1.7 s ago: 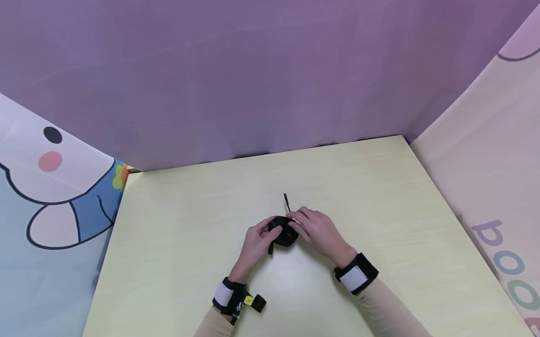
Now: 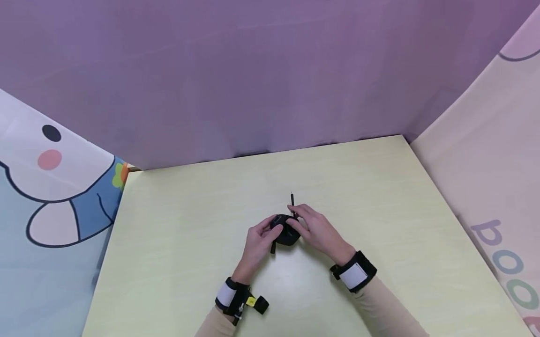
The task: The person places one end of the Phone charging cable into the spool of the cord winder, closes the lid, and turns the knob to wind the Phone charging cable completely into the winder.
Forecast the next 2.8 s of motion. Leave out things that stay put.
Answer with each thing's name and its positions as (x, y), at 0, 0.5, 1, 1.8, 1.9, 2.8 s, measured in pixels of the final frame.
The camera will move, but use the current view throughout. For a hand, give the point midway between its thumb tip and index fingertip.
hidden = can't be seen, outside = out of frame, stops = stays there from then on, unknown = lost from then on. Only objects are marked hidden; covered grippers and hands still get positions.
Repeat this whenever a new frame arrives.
right hand: (286, 215) (288, 216) (290, 215) (291, 218) (291, 220) (291, 226)

